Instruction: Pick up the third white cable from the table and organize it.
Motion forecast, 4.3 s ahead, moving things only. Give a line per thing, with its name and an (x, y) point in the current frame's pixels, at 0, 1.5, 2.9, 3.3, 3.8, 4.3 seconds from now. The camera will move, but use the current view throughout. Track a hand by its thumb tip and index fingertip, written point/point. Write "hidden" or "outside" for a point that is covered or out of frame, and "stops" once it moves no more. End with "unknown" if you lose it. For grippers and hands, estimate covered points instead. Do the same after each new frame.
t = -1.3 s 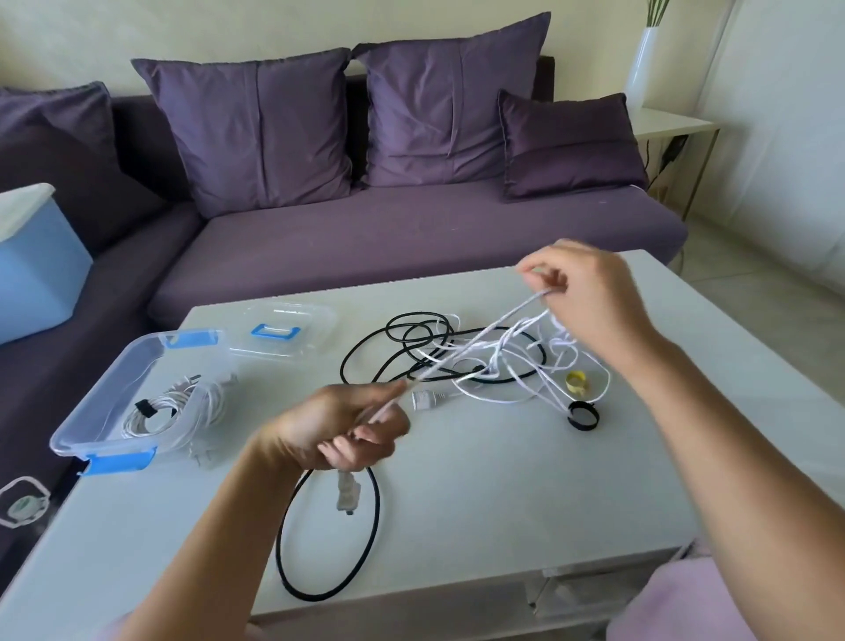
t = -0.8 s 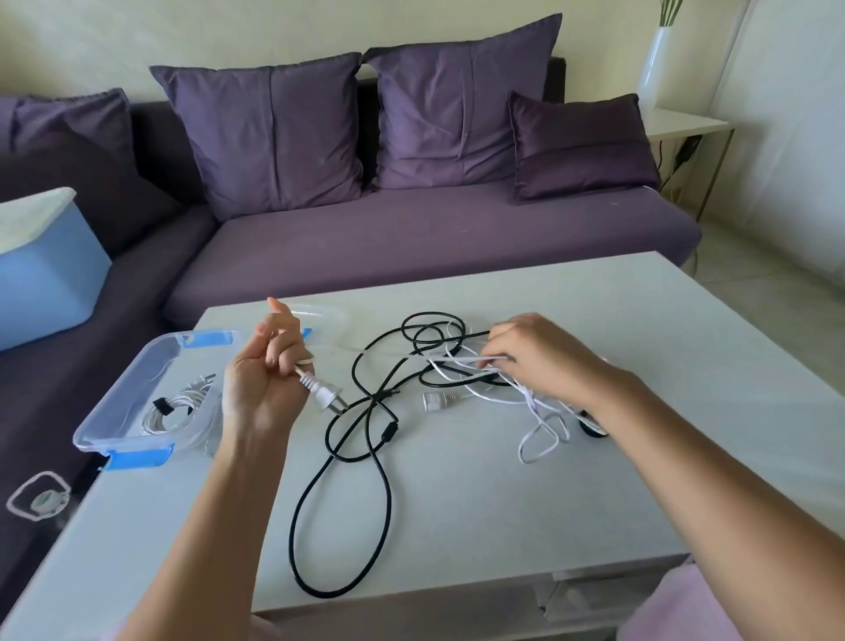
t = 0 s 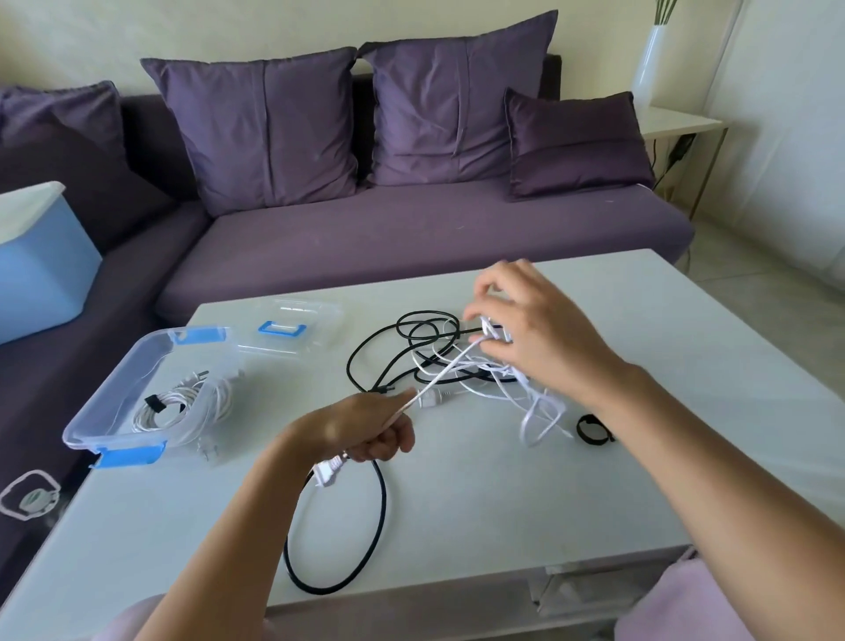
white power cable: (482, 357) (452, 364) (444, 349) (471, 344) (403, 369) (431, 363)
left hand: (415, 389)/(399, 443) (314, 316)/(312, 301) (288, 342)/(301, 331) (191, 347)/(203, 329) (307, 297)/(302, 366) (262, 305)/(246, 338)
right hand: (479, 340)/(481, 320) (499, 300)/(507, 318) (484, 284)/(465, 287) (612, 257)/(591, 257) (476, 355)/(443, 309) (440, 340)/(442, 350)

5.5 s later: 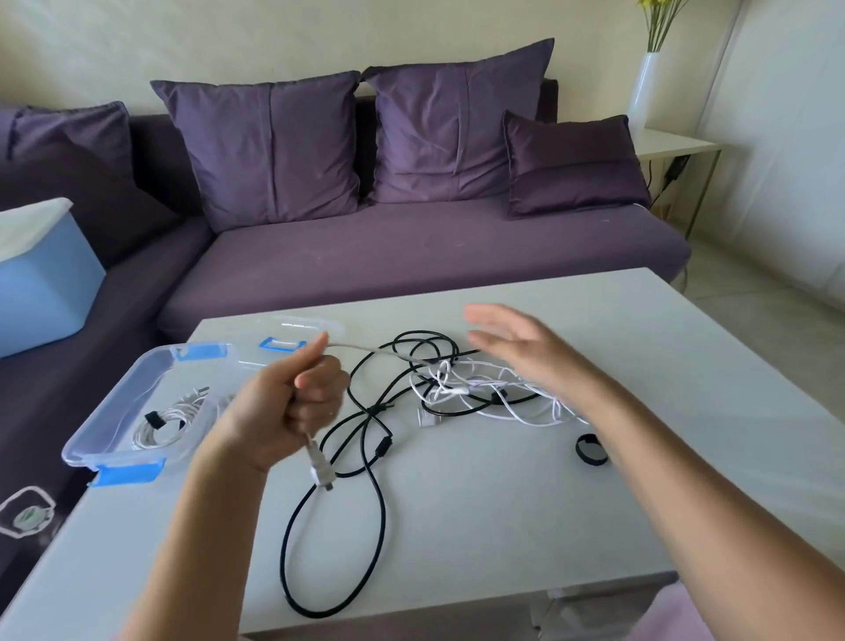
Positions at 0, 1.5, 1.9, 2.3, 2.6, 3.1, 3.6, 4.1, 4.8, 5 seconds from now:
white power cable: (449, 378) (466, 385) (426, 383) (407, 386) (400, 405) (470, 377) (401, 398) (417, 395) (487, 385) (482, 383)
left hand: (332, 339)/(303, 384) (434, 403)/(396, 457) unknown
right hand: (465, 343)/(466, 311) (486, 334)/(480, 334) (446, 399)/(436, 404) (405, 435)/(391, 443) (408, 409)/(400, 432) (536, 290)/(532, 318) (408, 399)/(402, 382) (418, 406)/(429, 427) (549, 328)/(542, 318) (592, 297)/(579, 291)

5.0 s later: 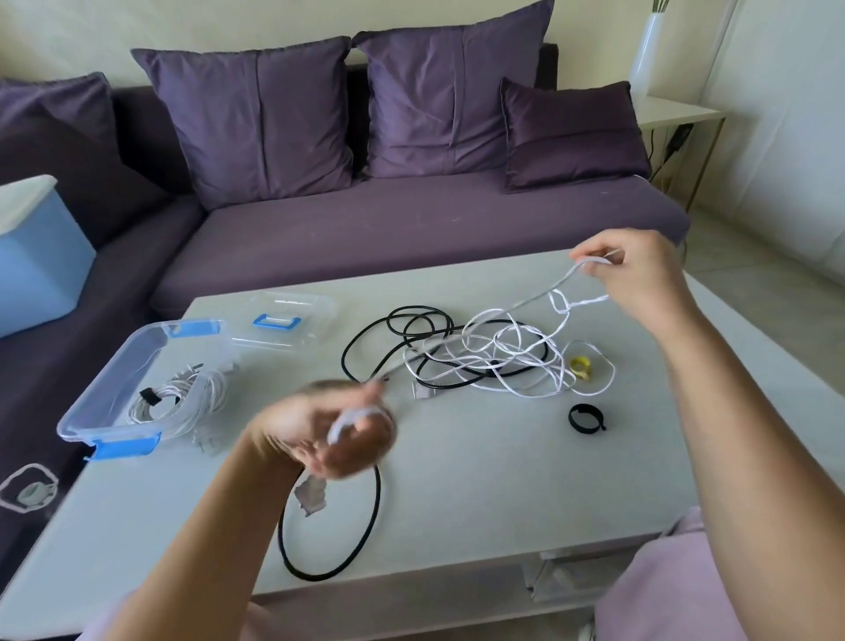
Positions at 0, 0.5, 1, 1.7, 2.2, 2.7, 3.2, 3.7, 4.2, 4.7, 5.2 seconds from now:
white power cable: (473, 352) (440, 351) (421, 409) (427, 351) (402, 355) (400, 393) (426, 397) (414, 386) (379, 369) (386, 392) (443, 393)
left hand: (405, 386)/(346, 448) (271, 319)/(249, 325) (304, 321)/(342, 331) (389, 357)/(405, 404) (289, 313)/(320, 291) (363, 369)/(369, 367) (423, 369)/(412, 452) (404, 372)/(402, 406) (362, 337)/(370, 350) (321, 323)/(335, 322) (425, 394)/(411, 451)
right hand: (586, 266)/(574, 259) (496, 333)/(491, 327) (430, 426)/(429, 424) (500, 289)/(494, 284) (464, 372)/(452, 377) (430, 438)/(403, 454) (452, 373)/(445, 372) (443, 338)/(446, 362) (429, 358)/(394, 361) (405, 407)/(378, 420) (460, 378)/(437, 387)

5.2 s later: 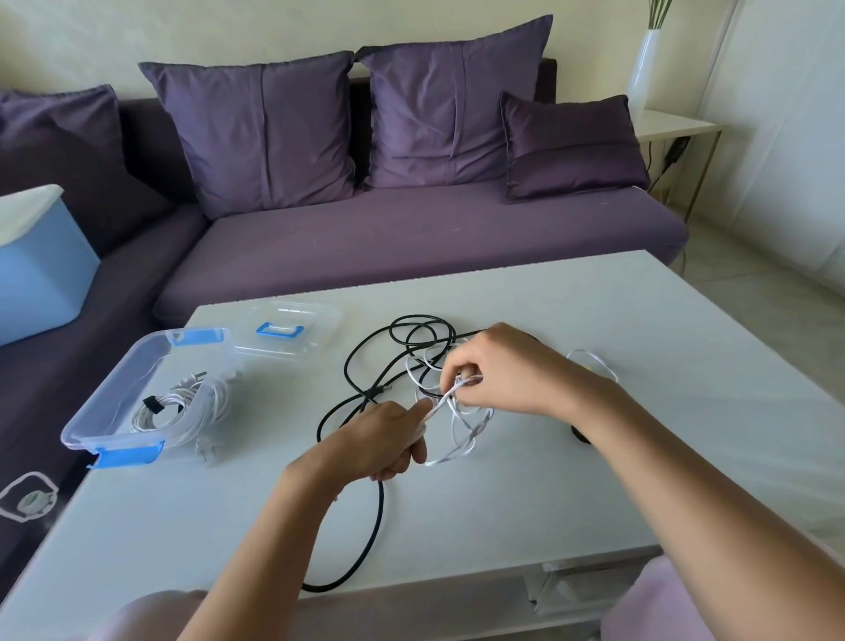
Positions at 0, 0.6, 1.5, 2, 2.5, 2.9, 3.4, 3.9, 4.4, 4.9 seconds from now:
white power cable: (446, 402) (394, 384) (421, 340) (415, 331) (396, 360) (372, 384) (357, 425) (421, 443) (404, 419) (427, 371)
left hand: (428, 403)/(414, 460) (384, 345)/(362, 384) (325, 326)/(316, 353) (199, 364)/(172, 374) (384, 337)/(359, 373) (361, 346)/(343, 367) (341, 368)/(359, 383) (415, 428)/(403, 472) (397, 405)/(378, 453) (339, 371)/(320, 410)
right hand: (463, 387)/(441, 396) (431, 377)/(432, 334) (513, 283)/(508, 289) (605, 250)/(617, 269) (428, 359)/(422, 345) (452, 347)/(451, 361) (391, 460)/(398, 464) (439, 437)/(431, 443) (530, 361)/(484, 352) (590, 345)/(555, 329)

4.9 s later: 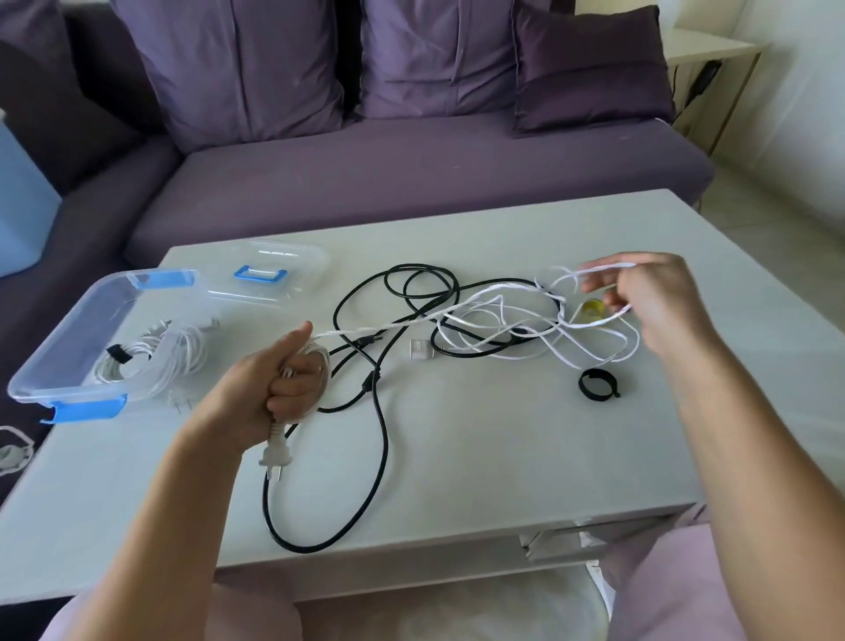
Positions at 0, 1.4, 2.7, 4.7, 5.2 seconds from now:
white power cable: (422, 324) (340, 339) (331, 371) (336, 354) (322, 354)
left hand: (317, 323)/(296, 368) (369, 343)/(370, 377) (294, 305)/(325, 335) (366, 362)/(343, 397) unknown
right hand: (611, 295)/(571, 276) (428, 392)/(410, 398) (398, 425)/(409, 419) (545, 315)/(530, 332) (536, 292)/(525, 300)

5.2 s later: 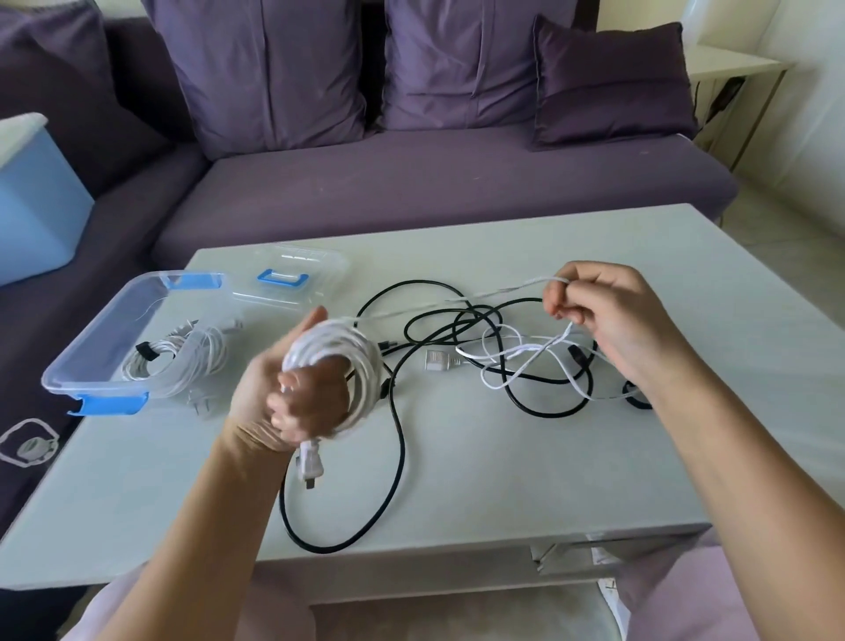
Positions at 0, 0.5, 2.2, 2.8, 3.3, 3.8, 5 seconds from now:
white power cable: (346, 359) (282, 333) (288, 328) (234, 322) (370, 438) (286, 342) (384, 437)
right hand: (560, 304)/(549, 313) (503, 362)/(485, 374) (534, 335)/(510, 344) (523, 360)/(508, 372) (639, 290)/(637, 277) (604, 311)/(594, 303) (620, 304)/(613, 293)

